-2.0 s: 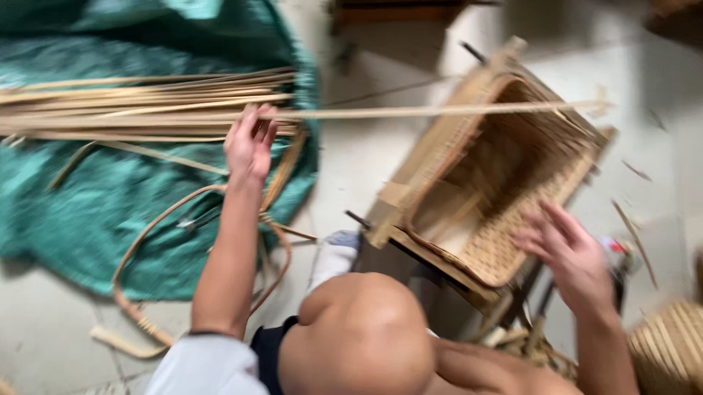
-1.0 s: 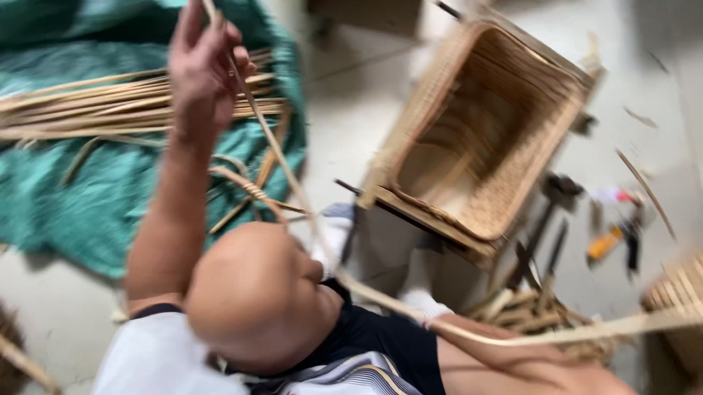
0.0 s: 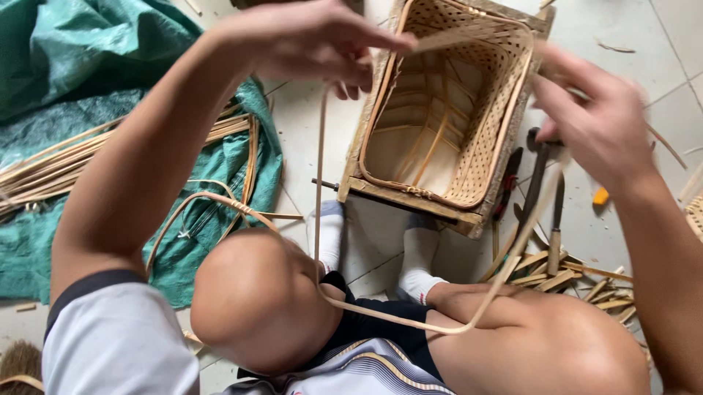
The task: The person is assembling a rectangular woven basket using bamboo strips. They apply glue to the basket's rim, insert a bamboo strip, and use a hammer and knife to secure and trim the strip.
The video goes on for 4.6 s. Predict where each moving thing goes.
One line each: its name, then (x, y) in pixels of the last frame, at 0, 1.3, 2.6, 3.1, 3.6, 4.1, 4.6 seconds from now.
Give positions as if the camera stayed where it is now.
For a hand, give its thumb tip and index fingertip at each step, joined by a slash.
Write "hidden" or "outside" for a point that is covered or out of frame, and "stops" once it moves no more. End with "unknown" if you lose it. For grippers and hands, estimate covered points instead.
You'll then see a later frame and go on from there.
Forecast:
long bent bamboo strip: (390, 318) (395, 168) (404, 177) (404, 177) (399, 173) (395, 173) (403, 179)
left hand: (360, 85)/(405, 46) (380, 64)/(394, 13) (380, 71)/(398, 28) (368, 191)/(363, 162) (420, 211)/(442, 171) (416, 200)/(435, 188) (473, 8)/(464, 8)
right hand: (538, 88)/(534, 63) (520, 82)/(543, 57) (489, 77)/(503, 54) (488, 83)/(500, 63) (495, 93)/(513, 67) (496, 94)/(515, 70) (480, 97)/(510, 72)

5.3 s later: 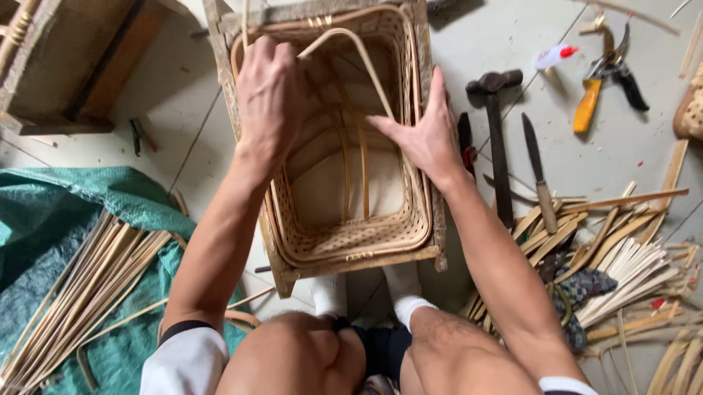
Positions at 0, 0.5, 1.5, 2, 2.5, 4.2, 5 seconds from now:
long bent bamboo strip: (357, 250) (357, 250) (364, 263) (354, 251) (361, 247) (351, 242) (360, 239)
dark metal hammer: (497, 140) (497, 140) (497, 140) (497, 140) (497, 140) (379, 283) (370, 287)
left hand: (295, 63)/(292, 56) (324, 40)/(327, 29) (373, 44)/(352, 0) unknown
right hand: (379, 116)/(439, 63) (400, 84)/(432, 48) (397, 40)/(409, 12) (298, 272)/(300, 257) (297, 263)/(299, 257) (361, 281)/(337, 259) (343, 299)/(320, 272)

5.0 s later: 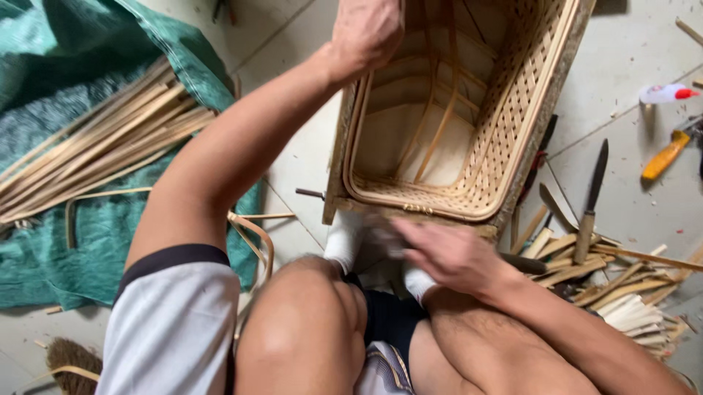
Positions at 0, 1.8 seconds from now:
dark metal hammer: (445, 250) (561, 240)
left hand: (390, 10)/(390, 12) outside
right hand: (411, 251)/(403, 217) (551, 226)/(566, 212)

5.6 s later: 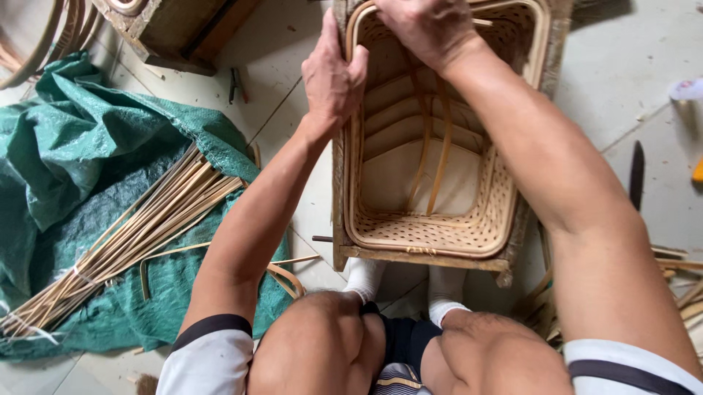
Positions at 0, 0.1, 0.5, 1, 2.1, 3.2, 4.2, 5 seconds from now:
long bent bamboo strip: (423, 244) (421, 251) (409, 251) (416, 256) (407, 253) (408, 250) (412, 255) (402, 249)
dark metal hammer: hidden hidden (584, 286) (629, 289) (395, 204) (611, 220) (591, 219) (591, 219)
left hand: (360, 51)/(331, 7) (361, 49)/(333, 4) (358, 57)/(352, 40) (354, 62)/(336, 57) (351, 57)/(319, 16) (347, 56)/(329, 36) (356, 49)/outside (414, 18)/(421, 14)

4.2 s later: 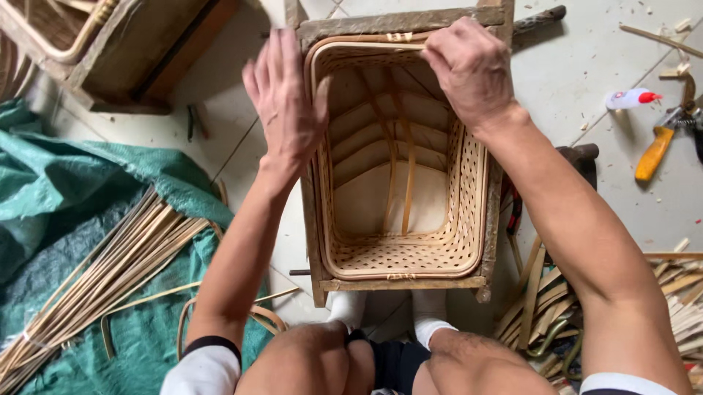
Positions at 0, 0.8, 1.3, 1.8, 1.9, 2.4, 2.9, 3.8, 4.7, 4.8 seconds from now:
pruning shears with yellow and black handles: (676, 123) (676, 123) (660, 153) (589, 214) (504, 190) (416, 127) (419, 108) (655, 179) (665, 147) (665, 147)
left hand: (325, 77)/(299, 31) (378, 45)/(384, 41) (380, 52)/(394, 47) unknown
right hand: (429, 44)/(435, 51) (620, 170)/(674, 162) (631, 164)/(667, 172) (560, 217)/(561, 194) (480, 197)/(475, 173) (398, 153)/(409, 146) (401, 135)/(407, 124) (623, 188)/(662, 189) (418, 46)/(424, 57) (424, 47)/(431, 48)

